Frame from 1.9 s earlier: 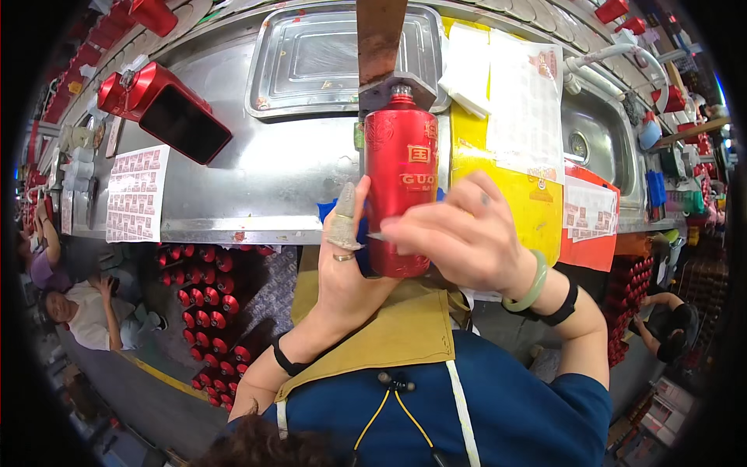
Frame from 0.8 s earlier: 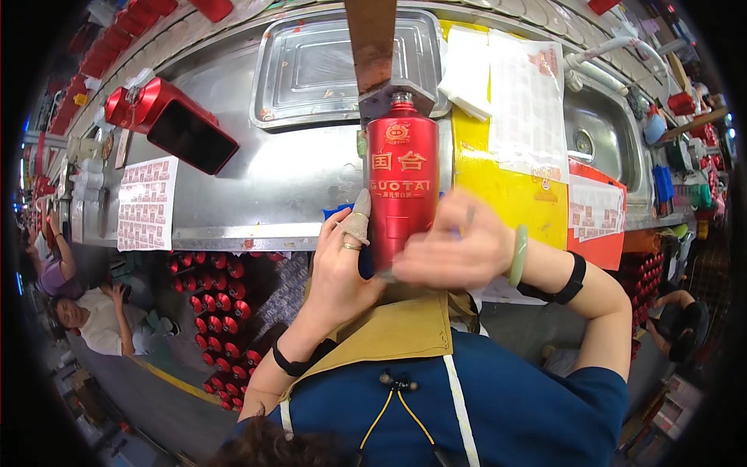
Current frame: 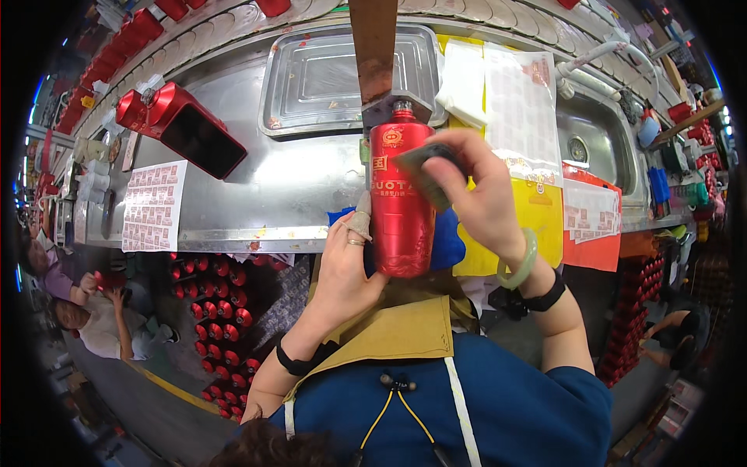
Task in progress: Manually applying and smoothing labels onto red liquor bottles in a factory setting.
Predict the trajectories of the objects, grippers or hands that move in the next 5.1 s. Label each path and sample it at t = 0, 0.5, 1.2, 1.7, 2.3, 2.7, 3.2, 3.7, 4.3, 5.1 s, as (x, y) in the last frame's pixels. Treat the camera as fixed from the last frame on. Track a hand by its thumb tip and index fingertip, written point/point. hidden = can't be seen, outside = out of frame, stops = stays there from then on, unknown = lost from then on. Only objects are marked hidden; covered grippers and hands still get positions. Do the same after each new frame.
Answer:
red liquor bottle: (402, 193) (406, 191) (407, 192) (407, 192) (405, 195) (393, 194) (387, 190) (384, 190) (396, 192) (404, 192)
dark green squeegee: (427, 172) (473, 180) (472, 186) (452, 141) (394, 153) (398, 205) hidden hidden hidden (453, 230)
small square gold decal: hidden hidden hidden hidden hidden hidden hidden (590, 182) (550, 190) (407, 220)
left hand: (389, 265)/(375, 212) (435, 235)/(402, 180) (429, 196)/(383, 164) (417, 262)/(388, 193) (404, 262)/(365, 199) (380, 265)/(357, 198) (380, 264)/(361, 203) (375, 262)/(359, 204) (396, 262)/(374, 209) (405, 232)/(369, 173)
right hand: (428, 166)/(431, 146) (483, 162)/(483, 147) (485, 168)/(481, 153) (462, 141)/(456, 105) (425, 174)/(406, 168) (431, 210)/(418, 216) (585, 200)/(603, 197) (586, 180)/(587, 176) (568, 131)/(571, 129) (414, 223)/(423, 216)

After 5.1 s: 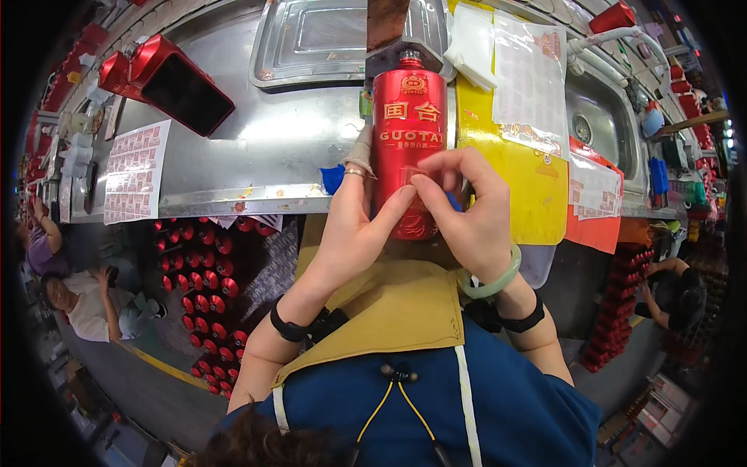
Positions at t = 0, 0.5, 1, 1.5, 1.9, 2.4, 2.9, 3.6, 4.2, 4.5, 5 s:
left hand: (410, 190)/(371, 126) (415, 197)/(371, 132) (423, 203)/(378, 133) (423, 202)/(376, 131) (410, 184)/(374, 132) (406, 181)/(374, 130) (396, 172)/(374, 127) (404, 182)/(372, 128) (402, 173)/(375, 122) (402, 174)/(371, 124) (410, 176)/(377, 123)
right hand: (421, 181)/(431, 173) (423, 168)/(448, 160) (419, 180)/(445, 163) (416, 181)/(445, 164) (415, 195)/(445, 165) (417, 186)/(446, 164) (419, 180)/(448, 163) (414, 187)/(445, 168) (448, 164)/(444, 167) (439, 170)/(443, 171) (418, 187)/(443, 169)

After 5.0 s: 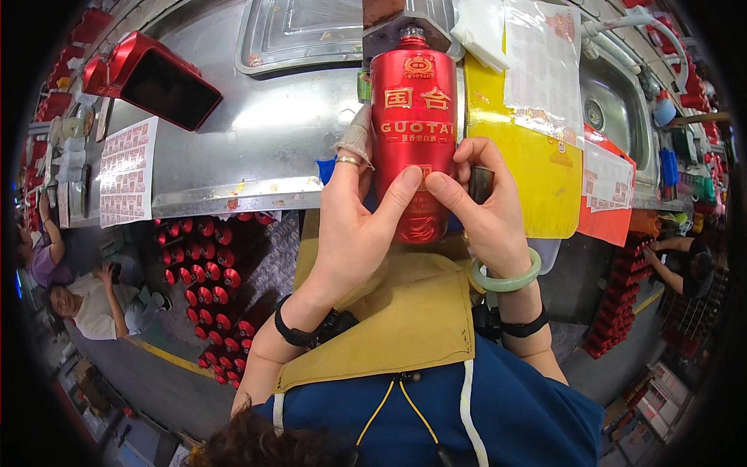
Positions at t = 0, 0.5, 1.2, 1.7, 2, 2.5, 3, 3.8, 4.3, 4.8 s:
dark green squeegee: (480, 184) (486, 181) (418, 140) (481, 155) (487, 159) (431, 174) (398, 255) (510, 128) (441, 47) (414, 185)
left hand: (415, 170)/(376, 109) (400, 175)/(373, 114) (322, 155)/(358, 118) (420, 251)/(405, 197) (387, 224)/(384, 187) (412, 226)/(360, 164) (400, 228)/(351, 160) (402, 220)/(394, 166) (401, 216)/(379, 160) (412, 227)/(375, 165)
right hand: (424, 181)/(451, 160) (445, 171)/(453, 160) (460, 151)/(426, 128) (481, 157)/(520, 127) (482, 162)/(508, 132) (458, 192)/(448, 168) (438, 247)/(421, 240) (509, 130)/(521, 99) (477, 67)/(461, 44) (444, 210)/(414, 210)

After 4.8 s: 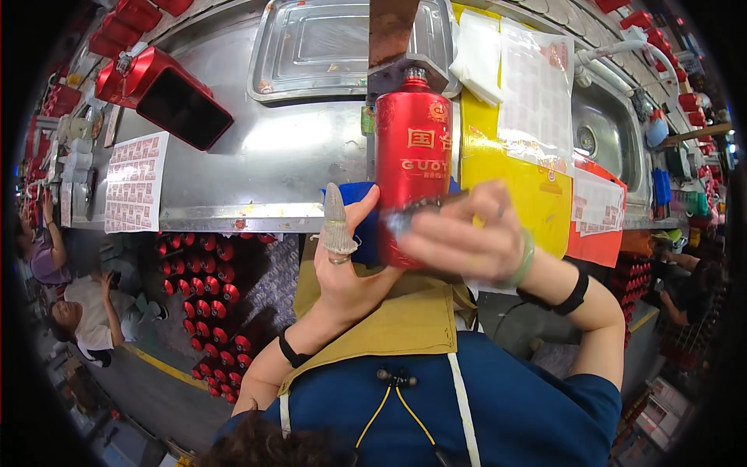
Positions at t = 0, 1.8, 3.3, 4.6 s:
dark green squeegee: (409, 217) (486, 200) (397, 260) (482, 150)
left hand: (407, 254)/(374, 197) (390, 245)/(425, 208) (391, 255)/(362, 202) (444, 198)/(399, 134)
right hand: (436, 239)/(408, 240) (488, 196)/(514, 170) (424, 268)/(405, 274) (486, 139)/(499, 118)

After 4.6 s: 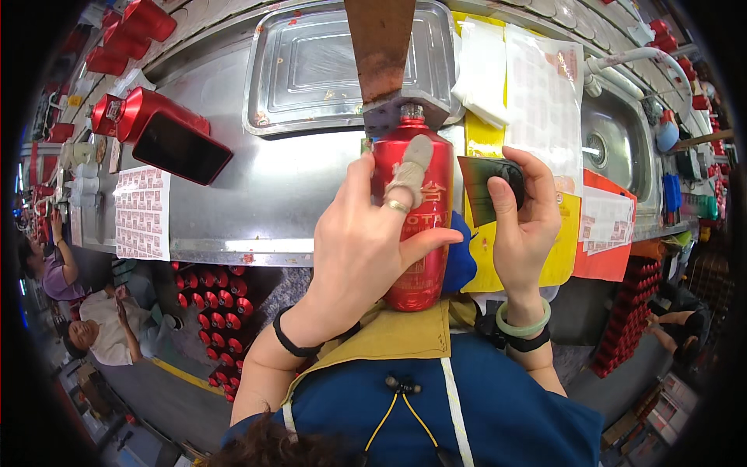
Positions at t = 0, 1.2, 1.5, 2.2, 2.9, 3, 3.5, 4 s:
dark green squeegee: (487, 188) (415, 150) (482, 144) (463, 206) (475, 194) (474, 191) (490, 187) (486, 188)
left hand: (446, 238)/(400, 175) (427, 287)/(364, 191) (421, 315)/(375, 194) (440, 268)/(407, 200) (431, 274)/(390, 228) (431, 275)/(389, 229) (437, 275)/(384, 185) (425, 286)/(377, 195)
right hand: (491, 177)/(505, 152) (448, 173)/(430, 165) (480, 149)/(487, 126) (469, 191)/(468, 166) (483, 182)/(485, 159) (481, 178)/(490, 154) (498, 172)/(505, 155) (490, 174)/(500, 159)

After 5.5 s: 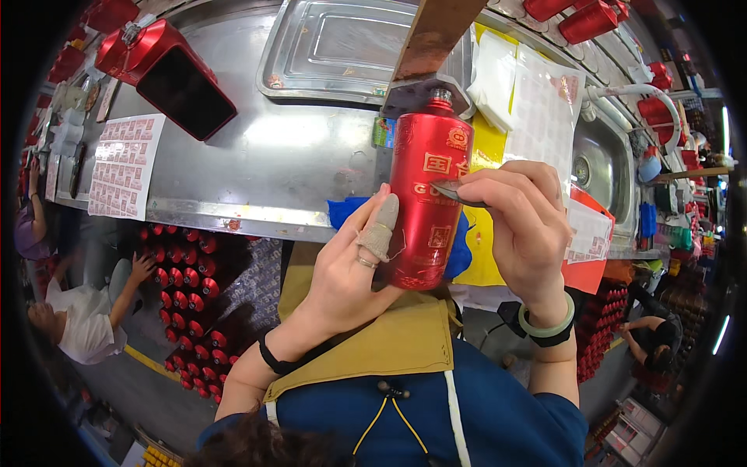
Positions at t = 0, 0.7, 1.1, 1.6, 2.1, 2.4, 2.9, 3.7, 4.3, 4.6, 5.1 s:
dark green squeegee: (455, 193) (460, 186) (459, 138) (455, 268) (451, 270) (452, 271) (450, 263) (451, 276) (452, 272) (452, 263) (455, 270)
small square gold decal: (439, 237) (443, 240) (443, 238) (438, 241) (426, 244) (425, 244) hidden hidden hidden hidden (418, 242)
left hand: (409, 272)/(399, 197) (414, 275)/(395, 199) (430, 294)/(402, 196) (440, 282)/(410, 183) (435, 288)/(408, 184) (448, 288)/(420, 191) (448, 280)/(422, 190) (450, 232)/(414, 156) (443, 252)/(404, 176) (452, 272)/(426, 186) (438, 255)/(395, 196)
right hand: (494, 204)/(476, 186) (489, 207)/(477, 182) (493, 175)/(481, 138) (409, 301)/(458, 206) (413, 277)/(453, 211) (413, 278)/(456, 208) (413, 280)/(453, 208) (419, 278)/(456, 210) stops

